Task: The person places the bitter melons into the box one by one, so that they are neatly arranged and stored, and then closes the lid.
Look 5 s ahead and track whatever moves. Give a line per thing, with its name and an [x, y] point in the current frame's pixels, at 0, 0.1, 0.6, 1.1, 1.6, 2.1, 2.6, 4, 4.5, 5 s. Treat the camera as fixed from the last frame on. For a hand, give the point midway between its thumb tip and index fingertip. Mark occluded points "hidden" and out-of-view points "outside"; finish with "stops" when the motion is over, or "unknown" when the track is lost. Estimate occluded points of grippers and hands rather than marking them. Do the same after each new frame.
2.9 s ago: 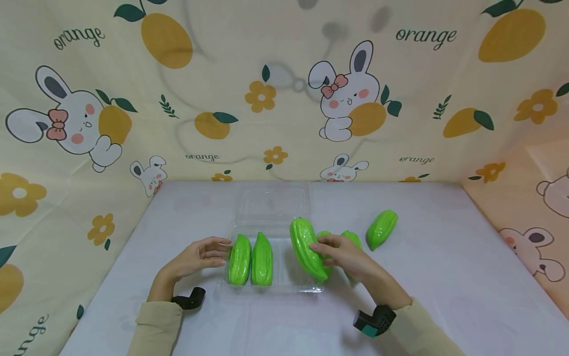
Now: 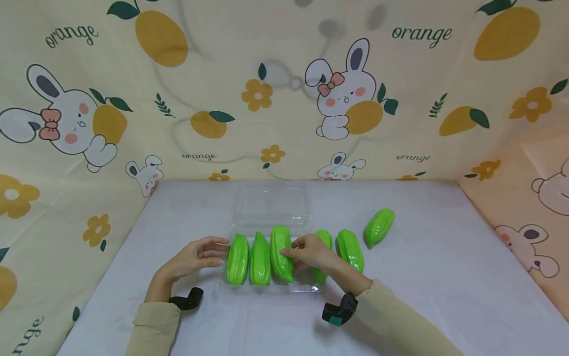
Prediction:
right hand: [291, 251] [291, 251] [289, 255] [291, 258] [293, 261] [294, 256] [302, 257] [355, 229] [379, 224] [398, 226]

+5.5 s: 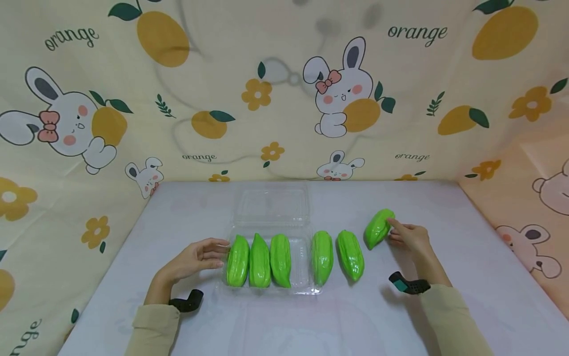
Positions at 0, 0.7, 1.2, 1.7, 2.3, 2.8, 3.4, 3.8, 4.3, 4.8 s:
green bitter melon: [379, 227] [378, 229] [379, 229] [374, 227] [368, 227] [356, 227] [340, 230] [330, 233] [315, 248] [308, 253]
right hand: [398, 223] [392, 224] [391, 224] [387, 220] [380, 219] [367, 218] [351, 221] [340, 225] [327, 238] [320, 242]

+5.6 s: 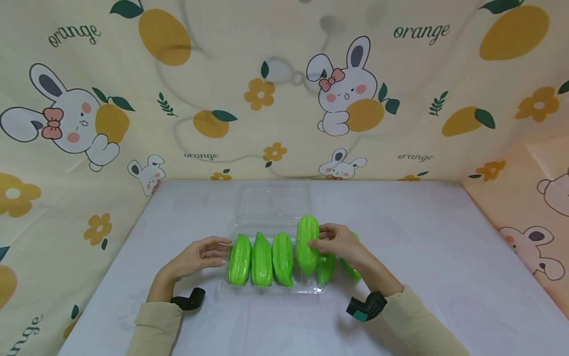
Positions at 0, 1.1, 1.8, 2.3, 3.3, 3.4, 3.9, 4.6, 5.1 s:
green bitter melon: [308, 245] [304, 251] [303, 257] [310, 258] stops
right hand: [317, 235] [311, 238] [313, 239] [318, 238] [366, 243] [367, 245] [363, 246] [361, 248] [365, 245]

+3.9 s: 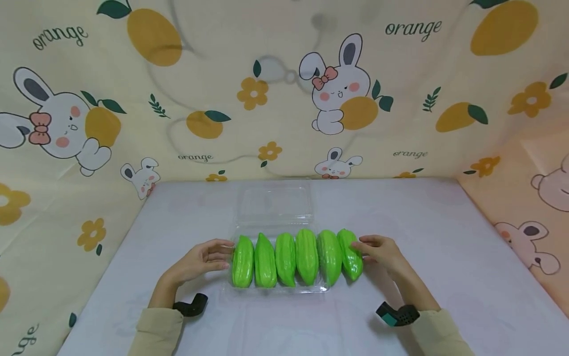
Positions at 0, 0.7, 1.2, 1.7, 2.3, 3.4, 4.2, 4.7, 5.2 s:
green bitter melon: [350, 254] [350, 254] [353, 252] [352, 251] [347, 247] [327, 246] [309, 250] [297, 249] [288, 253]
right hand: [361, 243] [358, 246] [362, 243] [362, 241] [357, 237] [337, 234] [319, 236] [309, 236] [300, 240]

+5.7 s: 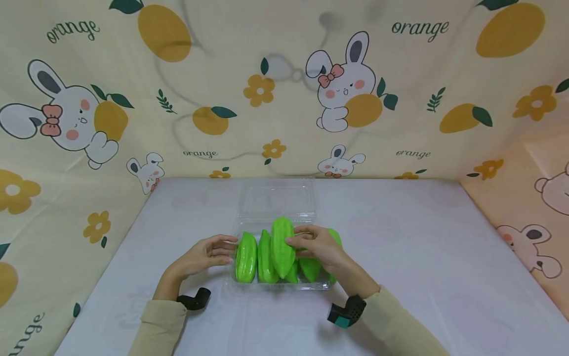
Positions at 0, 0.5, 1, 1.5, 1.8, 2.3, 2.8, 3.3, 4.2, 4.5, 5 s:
green bitter melon: [283, 247] [274, 246] [270, 244] [264, 245] [260, 247] [259, 247] stops
right hand: [295, 236] [286, 235] [281, 233] [275, 234] [271, 236] [269, 236] [266, 237] [267, 237] [277, 236] [282, 234] [289, 235]

